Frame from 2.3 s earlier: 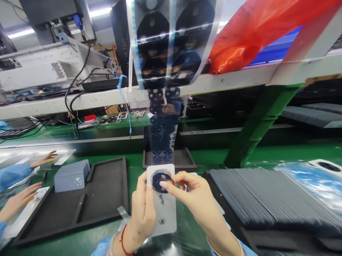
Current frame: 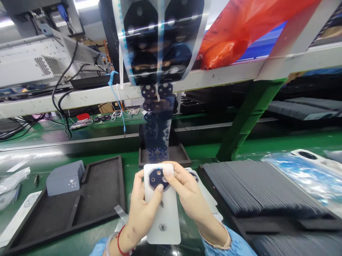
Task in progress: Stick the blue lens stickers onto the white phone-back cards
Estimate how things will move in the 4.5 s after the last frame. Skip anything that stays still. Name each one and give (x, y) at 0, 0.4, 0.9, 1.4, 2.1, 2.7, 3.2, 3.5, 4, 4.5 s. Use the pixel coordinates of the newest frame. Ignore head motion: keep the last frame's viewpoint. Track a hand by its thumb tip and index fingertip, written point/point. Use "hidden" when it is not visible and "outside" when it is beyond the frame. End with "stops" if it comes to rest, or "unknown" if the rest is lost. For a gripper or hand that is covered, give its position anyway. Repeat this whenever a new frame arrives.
white phone-back card: (162, 204) (163, 201) (156, 200) (173, 182) (191, 191) (189, 191) (191, 191) (192, 191) (195, 191) (197, 192)
blue lens sticker: (159, 179) (160, 179) (155, 177) (169, 163) (189, 183) (188, 181) (188, 182) (187, 182) (189, 181) (190, 181)
small stack of white phone-back cards: hidden hidden (61, 185) (61, 185) (63, 187) (65, 186) (62, 186) (93, 181) (99, 187) (101, 188)
left hand: (160, 182)/(153, 174) (160, 183)/(153, 171) (146, 177)/(146, 167) (127, 164)/(132, 163) (72, 184)/(68, 175) (68, 184)/(66, 177) (65, 193)/(65, 187) (100, 184)/(99, 177) (107, 193)/(107, 173) (105, 195)/(104, 176)
right hand: (164, 169)/(160, 169) (160, 168)/(160, 173) (154, 182)/(155, 164) (173, 168)/(174, 160) (188, 179)/(190, 172) (183, 183)/(183, 178) (183, 184)/(181, 181) (182, 184)/(178, 183) (181, 183)/(177, 181) (175, 186)/(171, 179)

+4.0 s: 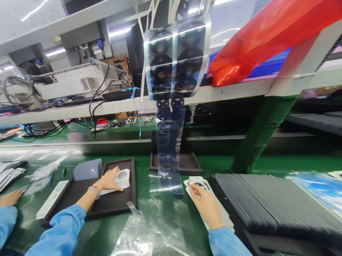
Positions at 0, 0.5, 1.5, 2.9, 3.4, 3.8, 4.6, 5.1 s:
white phone-back card: hidden (117, 182) (159, 189) (157, 191) (161, 180) (173, 182) (173, 190) (173, 190)
blue lens sticker: hidden hidden hidden (178, 202) (182, 170) (176, 167) (174, 173) (174, 174)
left hand: (121, 189)/(121, 171) (119, 190)/(119, 173) (159, 171)/(164, 179) (154, 172)/(160, 177) (169, 167)/(157, 163) (173, 169)/(164, 164) (165, 177)/(163, 165) (163, 179)/(164, 165)
right hand: (191, 189)/(187, 187) (184, 190)/(181, 184) (177, 194)/(174, 185) (171, 199)/(172, 204) (182, 169)/(189, 169) (176, 167)/(179, 167) (173, 174)/(177, 178) (173, 174)/(178, 179)

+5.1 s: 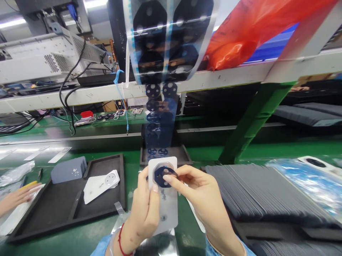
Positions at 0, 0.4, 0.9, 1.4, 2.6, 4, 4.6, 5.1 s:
white phone-back card: (164, 195) (164, 195) (164, 197) (165, 199) (161, 194) (158, 192) (197, 198) (197, 198)
blue lens sticker: (165, 176) (165, 177) (163, 178) (163, 180) (159, 177) (158, 172) (189, 184) (189, 184)
left hand: (152, 182)/(154, 165) (152, 183)/(153, 165) (151, 182)/(155, 166) (153, 183)/(157, 168) (156, 184)/(156, 176) (150, 173)/(151, 166) (113, 187)/(109, 170) unknown
right hand: (164, 177)/(170, 181) (164, 177)/(170, 181) (163, 177)/(170, 185) (166, 179)/(175, 187) (160, 176)/(180, 159) (156, 179)/(156, 160) (187, 167)/(188, 166) (149, 185)/(148, 170)

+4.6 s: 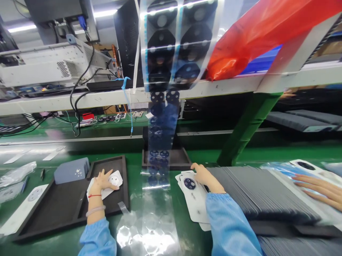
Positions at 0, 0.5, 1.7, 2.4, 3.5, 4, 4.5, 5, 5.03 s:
white phone-back card: (105, 184) hidden (134, 202) (138, 209) (165, 188) (165, 192) (164, 194) stops
blue lens sticker: hidden hidden (158, 186) (161, 166) (161, 174) (162, 176) stops
right hand: (188, 168)/(189, 167) (151, 186)/(151, 171) (154, 185)/(153, 187) (164, 173)/(159, 173) (160, 170)/(163, 172) stops

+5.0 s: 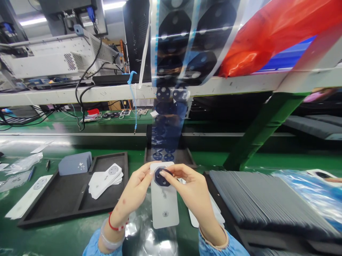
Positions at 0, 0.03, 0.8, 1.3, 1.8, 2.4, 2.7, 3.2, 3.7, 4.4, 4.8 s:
white phone-back card: (165, 195) (164, 195) (164, 194) (167, 187) (167, 193) (171, 182) (200, 188) (203, 194) stops
blue lens sticker: (163, 177) (163, 177) (163, 176) (165, 172) (163, 173) (166, 166) (192, 175) (197, 181) stops
white phone-back card: hidden hidden hidden hidden (107, 180) (107, 180) (105, 178) (107, 173) (137, 185) (148, 192) (151, 196)
left hand: (158, 168)/(165, 163) (158, 168)/(165, 164) (159, 168)/(164, 163) (169, 175)/(161, 165) (168, 175)/(160, 165) (149, 168)/(151, 160) (117, 175)/(112, 167) (119, 171)/(114, 168) (152, 185)/(143, 177) (162, 194)/(160, 185) (166, 189)/(160, 188)
right hand: (163, 171)/(166, 174) (163, 171)/(166, 173) (163, 171)/(166, 172) (163, 168)/(178, 149) (168, 167)/(161, 162) (167, 164)/(167, 162) (194, 170)/(193, 168) (165, 188)/(161, 175) (165, 191)/(163, 182) (168, 187)/(163, 184) (166, 196)/(162, 192)

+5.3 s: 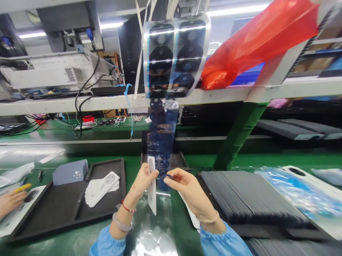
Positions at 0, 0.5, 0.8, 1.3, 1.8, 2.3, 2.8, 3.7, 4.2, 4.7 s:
white phone-back card: (152, 186) (159, 187) (165, 187) (166, 189) (165, 189) (165, 189) (168, 190) (167, 187) (162, 189) hidden
blue lens sticker: (167, 177) (164, 175) (166, 174) (168, 175) (167, 175) (167, 175) (166, 175) (166, 175) (161, 172) hidden
left hand: (161, 172)/(152, 171) (155, 169)/(155, 168) (156, 173)/(161, 169) (157, 175)/(162, 170) (157, 175)/(161, 169) (157, 177)/(161, 170) (166, 180)/(161, 175) (164, 178)/(159, 170) (156, 172)/(151, 169) (128, 174)/(123, 167)
right hand: (165, 179)/(168, 177) (163, 170)/(166, 172) (165, 171)/(169, 173) (165, 170)/(169, 174) (165, 171)/(169, 173) (166, 171)/(169, 174) (162, 169)/(165, 161) (165, 167)/(166, 171) (164, 173)/(159, 156) unknown

